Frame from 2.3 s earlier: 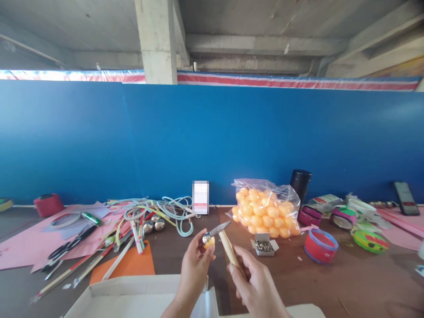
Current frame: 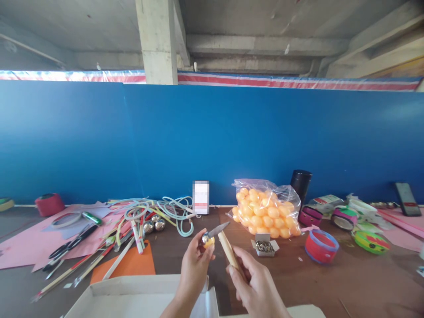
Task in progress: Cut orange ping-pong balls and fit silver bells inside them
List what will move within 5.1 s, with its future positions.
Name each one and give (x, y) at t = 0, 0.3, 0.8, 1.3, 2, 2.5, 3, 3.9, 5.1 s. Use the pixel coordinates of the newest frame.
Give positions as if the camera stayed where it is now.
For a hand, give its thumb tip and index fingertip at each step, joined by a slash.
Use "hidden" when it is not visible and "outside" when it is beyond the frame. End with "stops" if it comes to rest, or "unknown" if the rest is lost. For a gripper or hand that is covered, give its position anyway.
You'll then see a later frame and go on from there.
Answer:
small wooden-handled hammer: (229, 251) (230, 250) (229, 250) (234, 248) (231, 260) (232, 249) (228, 253) (227, 254) (233, 249)
right hand: (231, 264)/(226, 250) (232, 264)/(227, 248) (231, 265)/(225, 250) (234, 258)/(230, 247) (231, 267)/(227, 262) (232, 259)/(229, 251) (230, 263)/(225, 253) (228, 265)/(224, 252) (233, 257)/(229, 248)

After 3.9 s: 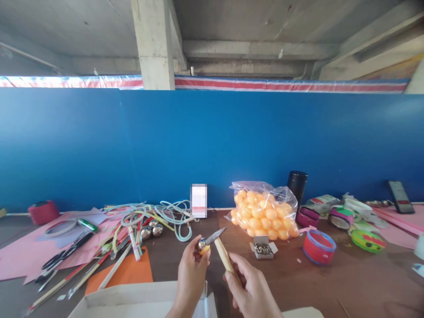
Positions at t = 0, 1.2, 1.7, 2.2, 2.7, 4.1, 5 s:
small wooden-handled hammer: (225, 258) (231, 253) (230, 264) (230, 265) (229, 266) (228, 268) (227, 269)
right hand: (227, 270)/(222, 256) (232, 261)/(228, 252) (230, 267)/(225, 267) (230, 272)/(226, 271) (230, 274)/(226, 272) (229, 281)/(224, 275) (231, 280)/(224, 273)

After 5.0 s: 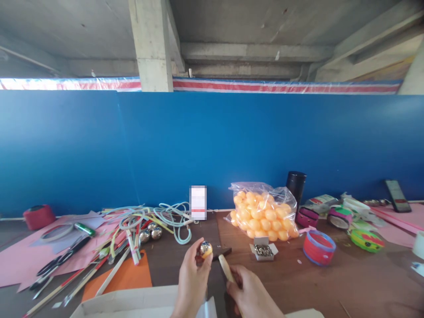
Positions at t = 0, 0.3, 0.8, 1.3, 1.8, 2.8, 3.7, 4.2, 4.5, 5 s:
right hand: (231, 283)/(224, 275) (232, 283)/(224, 272) (235, 284)/(228, 272) (236, 285)/(230, 276) (237, 294)/(230, 277) (258, 251)/(253, 246) (266, 250)/(263, 252) (266, 248)/(265, 253) stops

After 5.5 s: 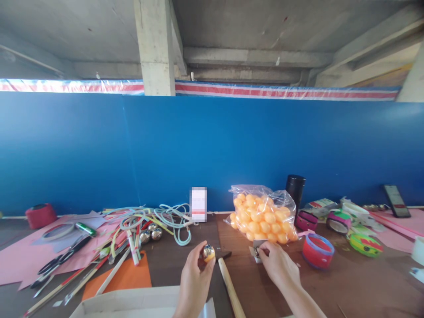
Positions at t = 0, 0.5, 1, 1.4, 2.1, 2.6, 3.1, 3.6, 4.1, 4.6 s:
small silver tack: hidden hidden hidden hidden hidden hidden hidden hidden (249, 245) (238, 253)
right hand: (262, 248)/(261, 254) (261, 245)/(261, 250) (262, 252)/(260, 258) (259, 251)/(259, 257) (263, 250)/(261, 256) (263, 251)/(260, 255) (263, 250)/(261, 256) (262, 244)/(261, 248) (251, 246)/(252, 251) (240, 252)/(242, 260)

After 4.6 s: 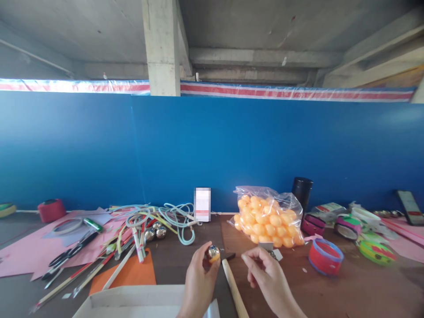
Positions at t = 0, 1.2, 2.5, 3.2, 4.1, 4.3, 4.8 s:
orange ball with silver studs: (214, 254) (214, 253) (225, 262) stops
small silver tack: (242, 255) (235, 263) (231, 264) stops
left hand: (216, 258)/(210, 244) (216, 258)/(211, 243) (227, 271)/(224, 251) (227, 272)/(227, 250) stops
right hand: (244, 254)/(246, 262) (236, 260)/(240, 273) (234, 264)/(232, 267) (236, 264)/(237, 270) stops

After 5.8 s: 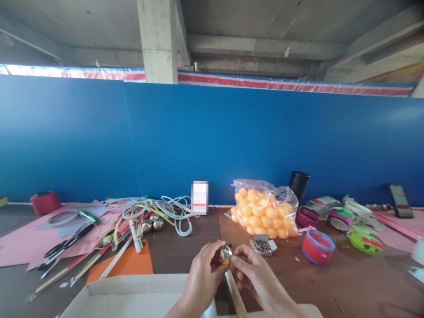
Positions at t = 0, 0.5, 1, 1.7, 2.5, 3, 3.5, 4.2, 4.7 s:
orange ball with silver studs: (226, 255) (214, 245) (210, 243) (204, 240) stops
small wooden-handled hammer: (229, 276) (227, 268) (228, 261) (224, 253) stops
left hand: (224, 264)/(226, 244) (216, 250)/(211, 236) (214, 248)/(208, 234) (208, 243)/(201, 234) stops
right hand: (232, 253)/(236, 260) (232, 287)/(235, 280) (231, 268)/(228, 266) (230, 271)/(228, 262) (235, 271)/(230, 259) stops

